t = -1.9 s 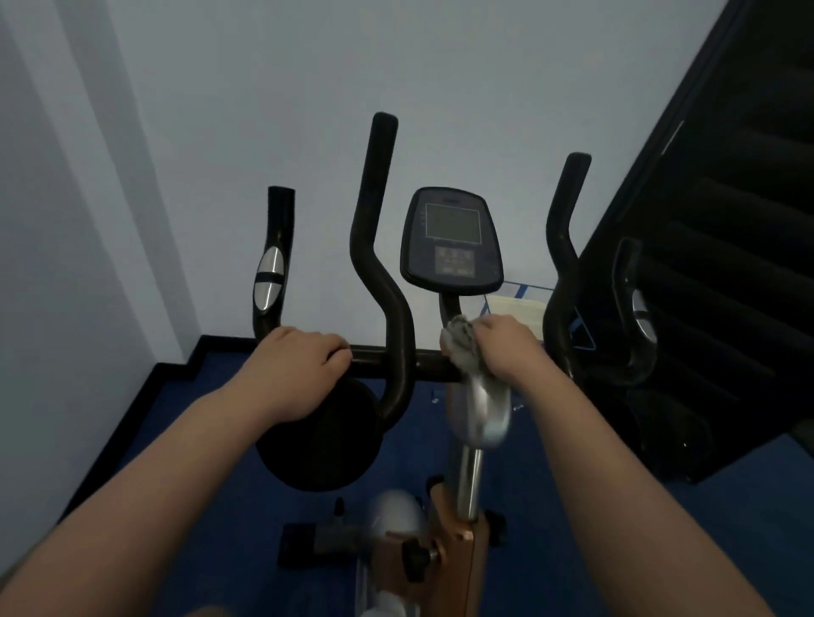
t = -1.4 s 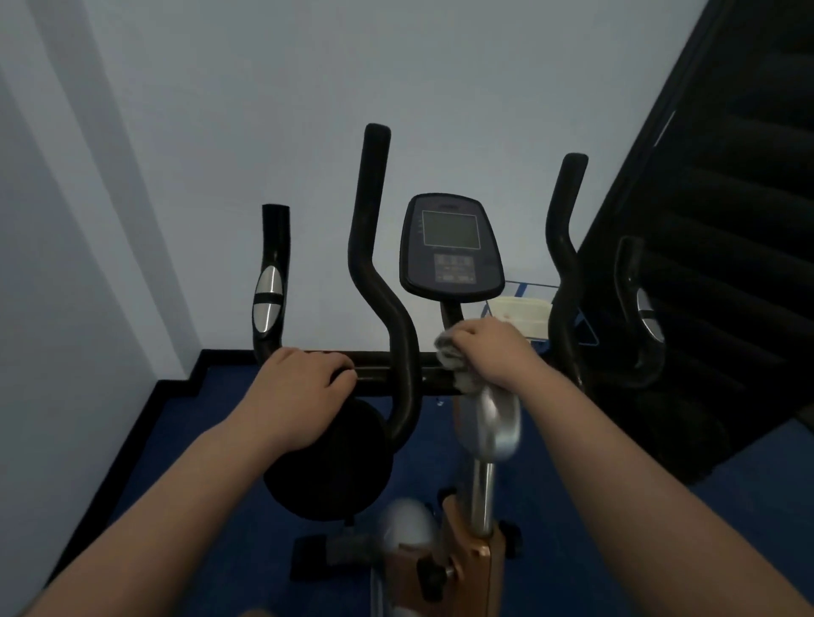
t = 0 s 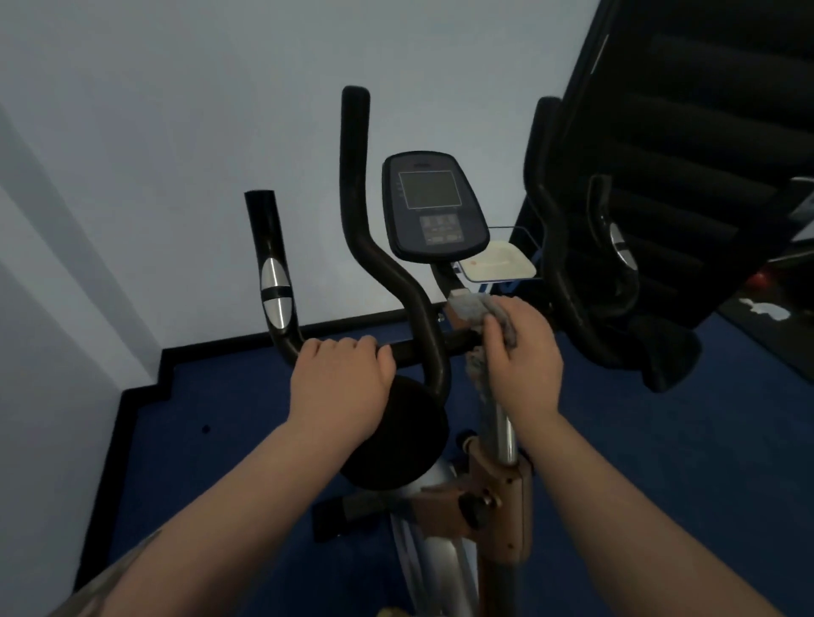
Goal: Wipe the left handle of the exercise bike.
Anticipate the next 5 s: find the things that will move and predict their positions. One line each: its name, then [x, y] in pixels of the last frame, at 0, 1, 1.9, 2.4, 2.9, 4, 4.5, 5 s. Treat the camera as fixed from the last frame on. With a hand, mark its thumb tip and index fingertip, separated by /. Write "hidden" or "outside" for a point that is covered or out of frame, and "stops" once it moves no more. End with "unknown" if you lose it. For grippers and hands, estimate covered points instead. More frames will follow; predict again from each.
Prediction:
gray cleaning cloth: [478, 318] [465, 349] [460, 325] [472, 337] [461, 319] [462, 318] [455, 315] [468, 333]
left hand: [373, 358]/[375, 344] [374, 341]/[376, 359] [376, 335]/[381, 341] stops
right hand: [492, 323]/[490, 301] [462, 306]/[457, 309] [472, 289]/[461, 292] [483, 307]/[474, 301] [477, 292]/[481, 314] [479, 288]/[475, 302] [468, 292]/[462, 297] [486, 312]/[472, 308]

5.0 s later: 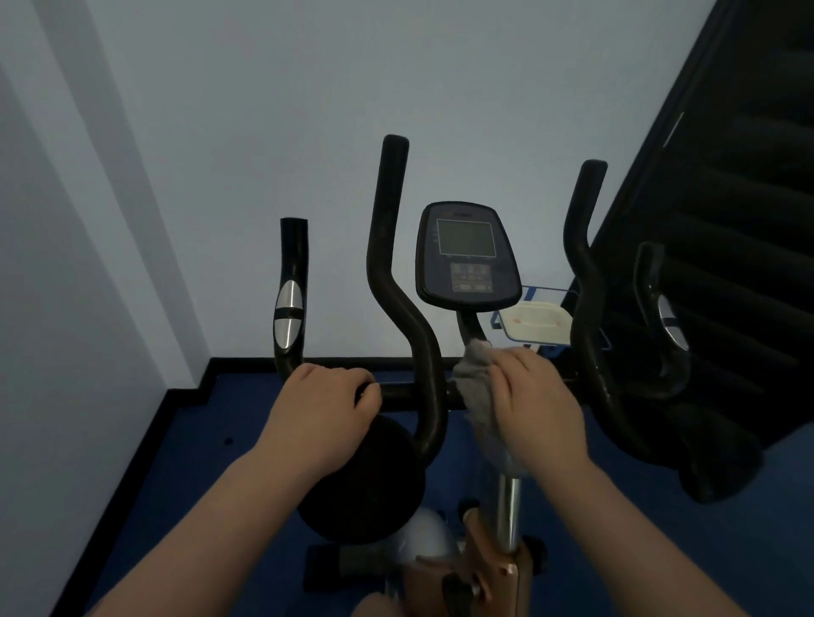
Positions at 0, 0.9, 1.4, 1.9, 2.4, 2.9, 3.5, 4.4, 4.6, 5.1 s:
gray cleaning cloth: [476, 387] [464, 387] [450, 367] [462, 381] [402, 276] [393, 281] [400, 327] [399, 312] [411, 334] [396, 371]
left hand: [375, 369]/[383, 376] [376, 372]/[381, 374] [376, 373]/[379, 376] [376, 371]/[380, 370] [377, 372]/[379, 370] [375, 371]/[378, 375] [376, 374]/[375, 379] [372, 372]/[370, 386] [373, 372]/[372, 386] [314, 387]/[330, 386]
right hand: [496, 366]/[485, 361] [482, 373]/[477, 375] [462, 354]/[457, 363] [469, 391]/[467, 380] [408, 257]/[412, 274] [400, 293]/[396, 287] [403, 318]/[405, 310] [409, 292]/[420, 306] [412, 317]/[424, 329] [385, 352]/[405, 344]

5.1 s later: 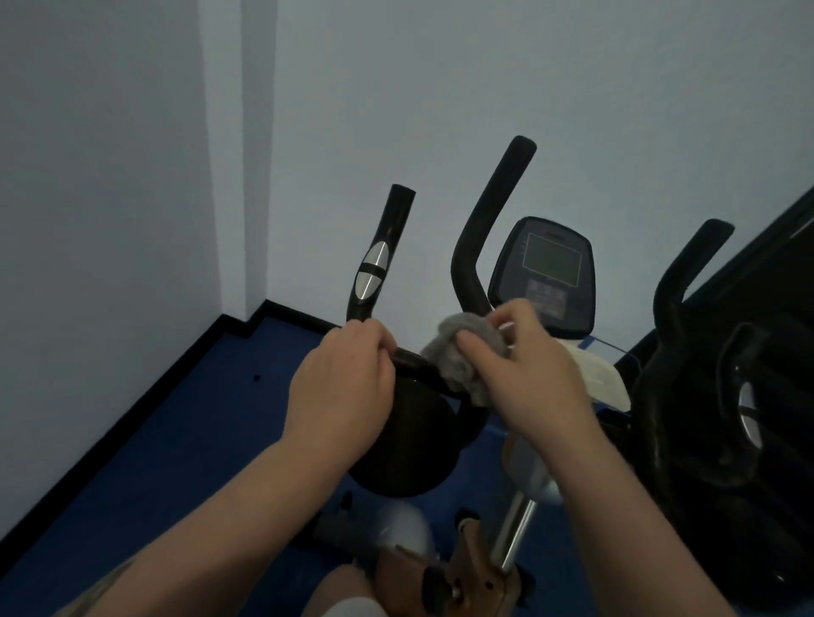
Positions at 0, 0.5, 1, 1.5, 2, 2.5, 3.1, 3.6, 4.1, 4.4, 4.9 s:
gray cleaning cloth: [460, 352] [388, 371] [398, 395] [385, 385] [415, 416] [405, 401] [388, 402] [389, 391] [411, 432] [407, 425] [396, 418]
left hand: [380, 341]/[393, 346] [361, 348]/[365, 379] [360, 357]/[373, 375] [356, 357]/[363, 370] [356, 364]/[379, 381] [354, 363]/[380, 382] [354, 365]/[360, 399] stops
right hand: [457, 331]/[477, 332] [393, 365]/[397, 374] [410, 387]/[411, 396] [402, 355]/[397, 357] [428, 423]/[432, 392] [425, 377]/[429, 374] [387, 364]/[389, 389] [413, 365]/[414, 371] [431, 433]/[444, 381] [427, 419]/[441, 373] [399, 377]/[399, 373]

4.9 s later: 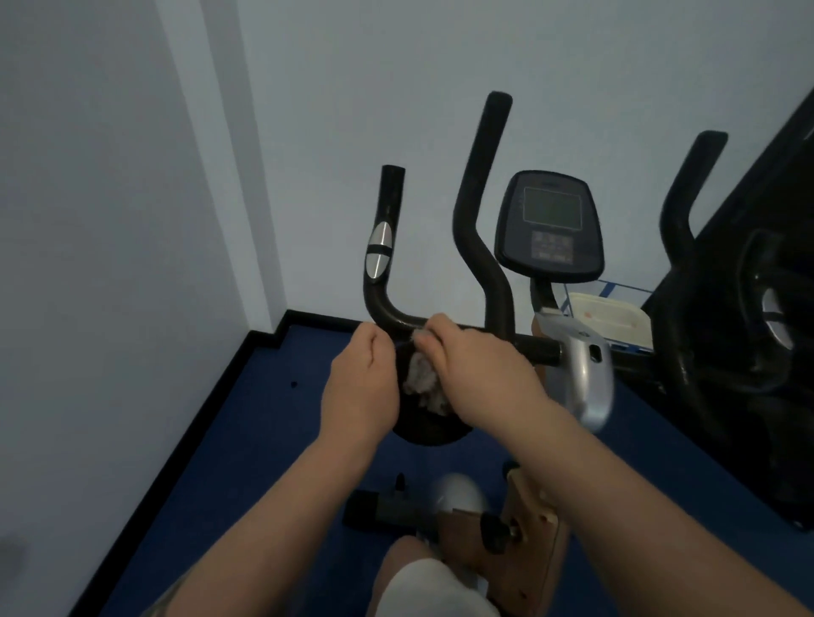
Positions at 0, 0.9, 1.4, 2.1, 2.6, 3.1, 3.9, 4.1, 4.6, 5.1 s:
gray cleaning cloth: [425, 377] [444, 383] [488, 278] [499, 340] [533, 320] [575, 331] [542, 314] [545, 328] [529, 322] [536, 314]
left hand: [377, 333]/[388, 361] [379, 334]/[384, 364] [436, 286]/[443, 291] [441, 309]/[442, 320] [436, 311]/[441, 323] [439, 307]/[443, 320] [437, 306]/[444, 316] [438, 310]/[444, 317] [438, 310]/[446, 317] [441, 307]/[448, 311]
right hand: [420, 339]/[420, 337] [448, 368]/[460, 356] [491, 283]/[490, 265] [497, 348]/[495, 334] [538, 311]/[539, 305] [593, 308]/[580, 290] [554, 304]/[534, 305] [563, 341]/[546, 321] [543, 333]/[522, 319] [553, 315]/[537, 289]

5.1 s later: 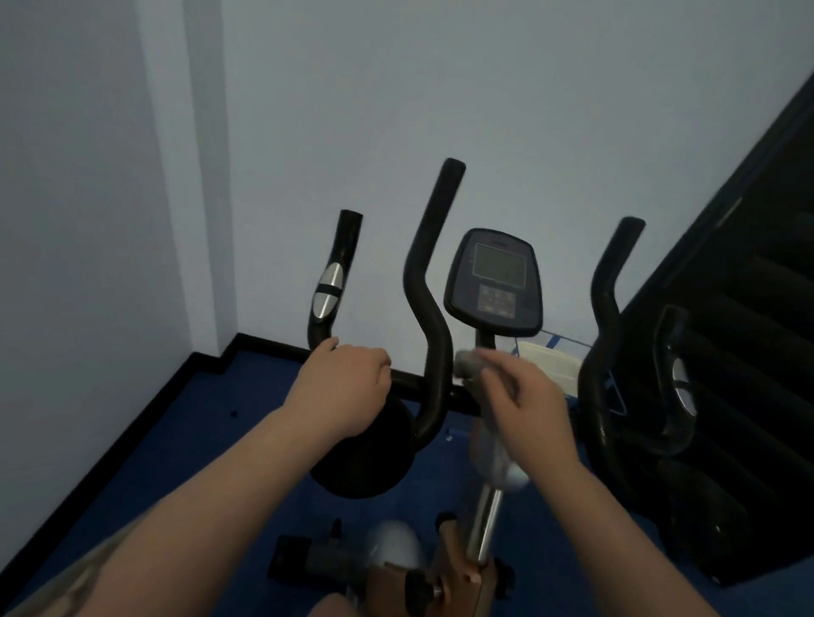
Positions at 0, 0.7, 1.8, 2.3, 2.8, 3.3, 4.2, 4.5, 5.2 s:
gray cleaning cloth: [472, 368] [327, 340] [331, 260] [342, 232] [325, 258] [304, 319] [335, 355] [362, 369] [368, 367]
left hand: [382, 353]/[390, 356] [336, 374]/[308, 333] [336, 378]/[314, 334] [335, 378]/[317, 331] [335, 379]/[316, 334] [338, 380]/[335, 345] [327, 383]/[335, 412] [326, 382]/[334, 413] [326, 384]/[337, 407]
right hand: [487, 369]/[474, 344] [341, 358]/[326, 347] [350, 248]/[333, 228] [346, 244]/[354, 215] [335, 253]/[330, 233] [322, 314]/[301, 299] [337, 347]/[338, 343] [364, 350]/[373, 357] [368, 376]/[375, 368]

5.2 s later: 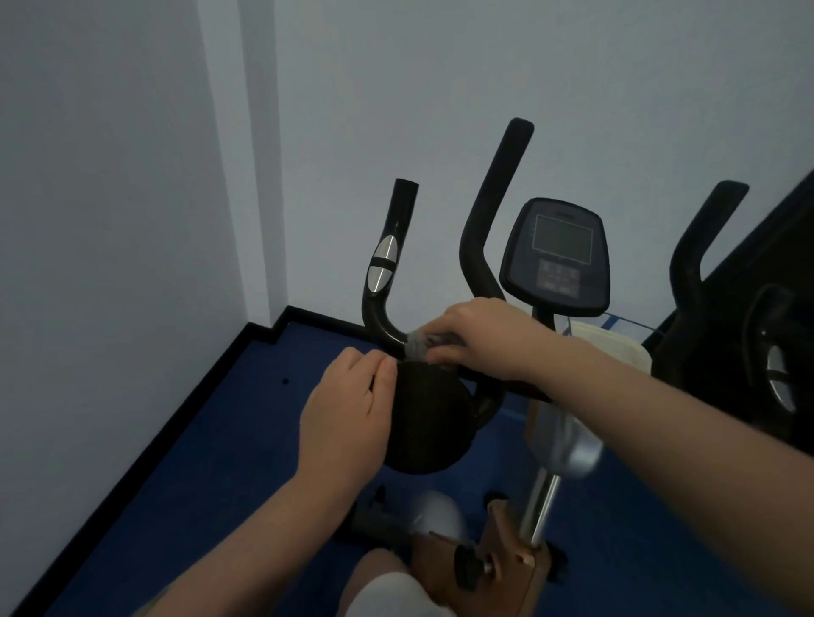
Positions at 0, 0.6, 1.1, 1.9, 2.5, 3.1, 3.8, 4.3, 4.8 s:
gray cleaning cloth: [424, 343] [481, 320] [492, 340] [487, 379] [505, 322] [489, 292] [489, 283] [485, 342] [482, 367]
left hand: [385, 360]/[394, 383] [447, 338]/[437, 331] [432, 331]/[437, 333] [428, 331]/[436, 334] stops
right hand: [424, 353]/[430, 345] [483, 333]/[481, 312] [480, 359]/[475, 344] [487, 387]/[484, 388] [522, 305]/[521, 296] [472, 301]/[483, 294] [486, 274]/[487, 264] [480, 341]/[481, 343] [484, 364]/[485, 363]

